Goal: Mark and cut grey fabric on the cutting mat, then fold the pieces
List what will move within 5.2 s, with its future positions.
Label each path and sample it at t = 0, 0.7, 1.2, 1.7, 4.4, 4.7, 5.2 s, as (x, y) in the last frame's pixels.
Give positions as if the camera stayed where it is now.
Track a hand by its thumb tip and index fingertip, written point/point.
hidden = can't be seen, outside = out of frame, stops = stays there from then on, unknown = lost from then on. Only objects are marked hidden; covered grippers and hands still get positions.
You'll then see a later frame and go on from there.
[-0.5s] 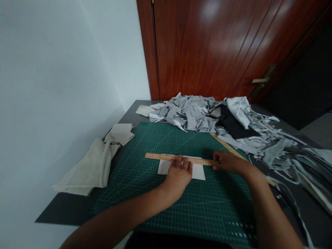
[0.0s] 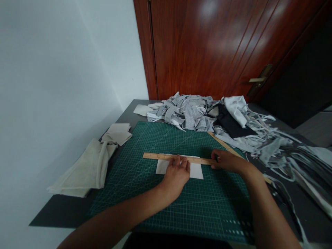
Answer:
left hand: (184, 168)/(187, 162) (186, 168)/(187, 162) (185, 169)/(188, 162) (185, 169)/(188, 162) (194, 173)/(191, 168) (193, 175)/(190, 172) (198, 178)/(191, 167)
right hand: (214, 167)/(213, 161) (201, 145)/(200, 143) (215, 168)/(214, 160) (217, 167)/(215, 162) (160, 156)/(160, 160) (162, 151)/(159, 155) (159, 152)/(158, 155)

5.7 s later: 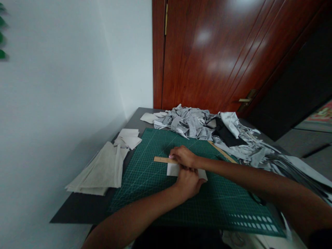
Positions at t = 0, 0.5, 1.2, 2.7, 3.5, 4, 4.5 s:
wooden ruler: (182, 163) (182, 162) (183, 162) (182, 159) (191, 144) (194, 148) (194, 148)
pink tailor's chalk: (172, 157) (180, 159) (197, 159) (206, 149) stops
black scissors: (246, 184) (246, 184) (246, 184) (246, 184) (246, 184) (246, 184) (239, 173)
left hand: (205, 180)/(195, 167) (207, 182)/(195, 165) (211, 186)/(195, 165) (206, 181)/(198, 166) (200, 178)/(198, 181) (195, 172)/(191, 168) (180, 179)/(182, 157)
right hand: (172, 157)/(172, 160) (182, 158)/(180, 160) (198, 160)/(197, 162) (206, 150)/(206, 150) (201, 153)/(200, 154) (220, 154)/(219, 153) (243, 178)/(245, 174)

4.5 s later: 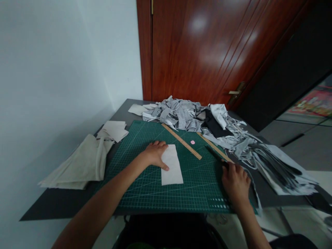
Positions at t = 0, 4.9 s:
pale grey fabric rectangle: (171, 164) (174, 175)
black scissors: (224, 163) (194, 224)
left hand: (166, 171)/(169, 149) (170, 184)/(173, 157)
right hand: (225, 167)/(228, 163) outside/(191, 241)

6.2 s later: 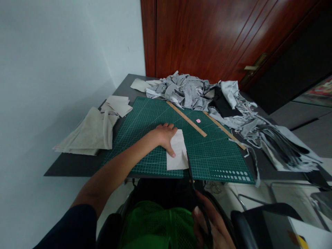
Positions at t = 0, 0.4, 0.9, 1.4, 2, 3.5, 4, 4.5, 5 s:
pale grey fabric rectangle: (177, 150) (176, 150) (177, 150) (176, 150) (177, 150) (177, 161) stops
black scissors: (192, 185) (192, 187) (192, 185) (194, 185) (191, 174) (194, 181) (190, 178) stops
left hand: (173, 158)/(177, 134) (173, 158)/(176, 134) (173, 157)/(177, 134) (176, 146)/(176, 135) (175, 142)/(174, 134) (177, 153)/(175, 142) (179, 146)/(174, 141) stops
right hand: (197, 205)/(194, 193) (196, 206)/(194, 193) (193, 208)/(193, 193) (202, 208)/(196, 195) (192, 189)/(192, 183) (201, 202)/(199, 196) (193, 195)/(192, 188) stops

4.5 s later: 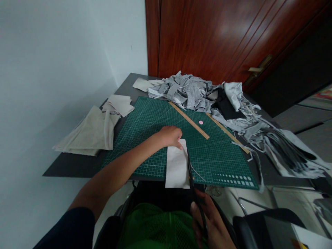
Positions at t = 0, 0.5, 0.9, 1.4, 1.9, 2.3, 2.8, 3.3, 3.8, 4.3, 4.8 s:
black scissors: (191, 181) (192, 181) (192, 180) (191, 180) (192, 175) (190, 173) (190, 173) (190, 172) (190, 168) stops
right hand: (194, 201)/(192, 192) (196, 202)/(194, 191) (195, 202)/(193, 192) (196, 203)/(192, 193) (197, 193)/(195, 187) (191, 189)/(192, 182) (191, 188)/(189, 183) (190, 191)/(189, 183) (193, 181)/(193, 178) (191, 180)/(190, 176) (189, 180)/(189, 176)

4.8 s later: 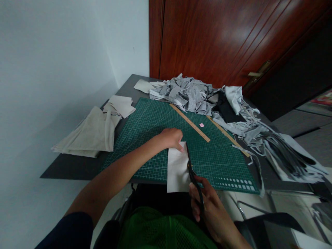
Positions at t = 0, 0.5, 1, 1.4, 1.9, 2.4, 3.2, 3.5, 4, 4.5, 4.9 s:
pale grey fabric rectangle: (178, 166) (178, 166) (178, 166) (178, 166) (179, 160) (182, 140) (182, 138) (180, 138) (182, 139) (185, 134) (186, 127)
black scissors: (191, 171) (190, 169) (190, 167) (190, 166) (206, 162) (241, 154) (236, 125) (235, 116) (224, 123) (230, 122) (230, 122)
left hand: (182, 152)/(178, 145) (182, 152)/(178, 145) (181, 152)/(178, 145) (181, 152)/(178, 144) (177, 144)/(174, 138) (174, 130)/(169, 129) (174, 129)/(169, 129) (172, 127)/(166, 128) (172, 123)/(170, 127) (175, 116)/(172, 119) (174, 116)/(171, 119)
right hand: (191, 184)/(191, 179) (193, 180)/(193, 178) (192, 179)/(192, 176) (191, 179)/(192, 176) (209, 172)/(208, 168) (234, 162)/(237, 155) unknown

